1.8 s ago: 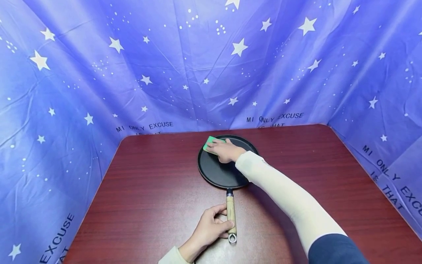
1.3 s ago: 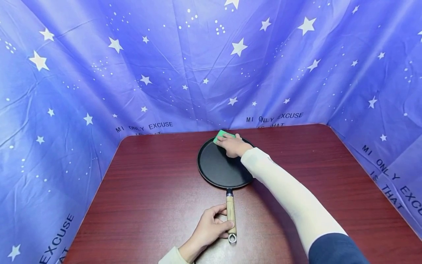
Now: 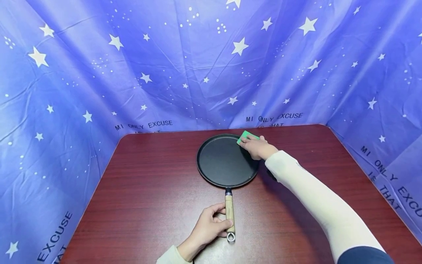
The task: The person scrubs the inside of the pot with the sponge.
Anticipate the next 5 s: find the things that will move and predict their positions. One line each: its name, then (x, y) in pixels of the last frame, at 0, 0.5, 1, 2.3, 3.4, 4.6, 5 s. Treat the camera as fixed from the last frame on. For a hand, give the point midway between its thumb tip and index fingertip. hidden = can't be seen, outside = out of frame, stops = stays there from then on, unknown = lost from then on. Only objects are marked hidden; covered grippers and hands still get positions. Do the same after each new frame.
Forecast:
green and yellow sponge: (249, 140) (255, 146) (260, 152) (253, 174) (230, 180) (212, 172) (211, 167)
right hand: (248, 147) (256, 152) (260, 159) (256, 181) (233, 187) (213, 180) (211, 176)

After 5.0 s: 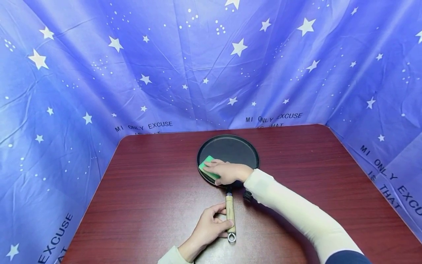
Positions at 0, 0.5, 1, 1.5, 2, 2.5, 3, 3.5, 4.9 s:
green and yellow sponge: (211, 168) (211, 163) (211, 159) (215, 150) (223, 146) (233, 145) (241, 149) (247, 155) (245, 175)

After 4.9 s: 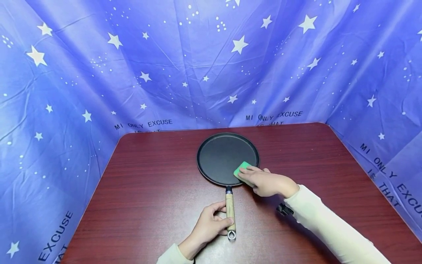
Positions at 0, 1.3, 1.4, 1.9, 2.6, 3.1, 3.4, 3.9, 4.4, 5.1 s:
green and yellow sponge: (245, 173) (222, 176) (219, 174) (213, 168) (209, 161) (211, 155) (213, 151) (223, 145) (234, 145) (244, 149)
right hand: (250, 182) (224, 184) (221, 183) (214, 176) (210, 168) (212, 161) (215, 156) (224, 149) (234, 149) (246, 153)

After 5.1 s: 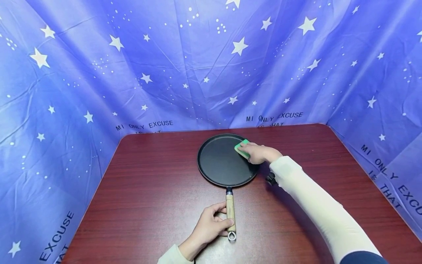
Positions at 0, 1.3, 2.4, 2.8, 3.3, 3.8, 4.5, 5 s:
green and yellow sponge: (245, 150) (250, 167) (231, 179) (223, 176) (216, 172) (211, 165) (216, 153) (226, 148)
right hand: (246, 154) (252, 174) (233, 186) (225, 184) (218, 179) (213, 171) (219, 158) (228, 153)

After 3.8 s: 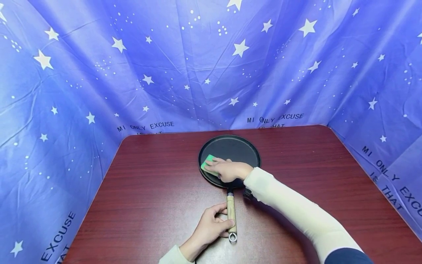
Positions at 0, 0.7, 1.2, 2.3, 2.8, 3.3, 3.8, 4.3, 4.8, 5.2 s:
green and yellow sponge: (212, 166) (217, 154) (227, 149) (243, 158) (243, 165) (237, 171) (226, 172) (220, 166) (219, 162) (225, 156)
right hand: (214, 172) (220, 159) (229, 154) (246, 163) (245, 172) (239, 178) (229, 179) (223, 172) (222, 167) (227, 162)

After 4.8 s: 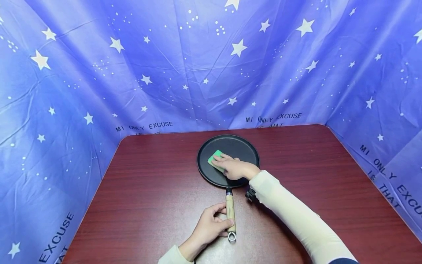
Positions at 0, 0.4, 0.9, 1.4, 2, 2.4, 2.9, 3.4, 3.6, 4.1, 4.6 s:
green and yellow sponge: (218, 161) (224, 155) (236, 156) (237, 161) (234, 169) (241, 184) (266, 185) (276, 198) (277, 204) (280, 207) (280, 207)
right hand: (221, 166) (226, 161) (237, 162) (236, 166) (234, 175) (242, 185) (266, 185) (276, 202) (276, 207) (275, 206) (280, 194)

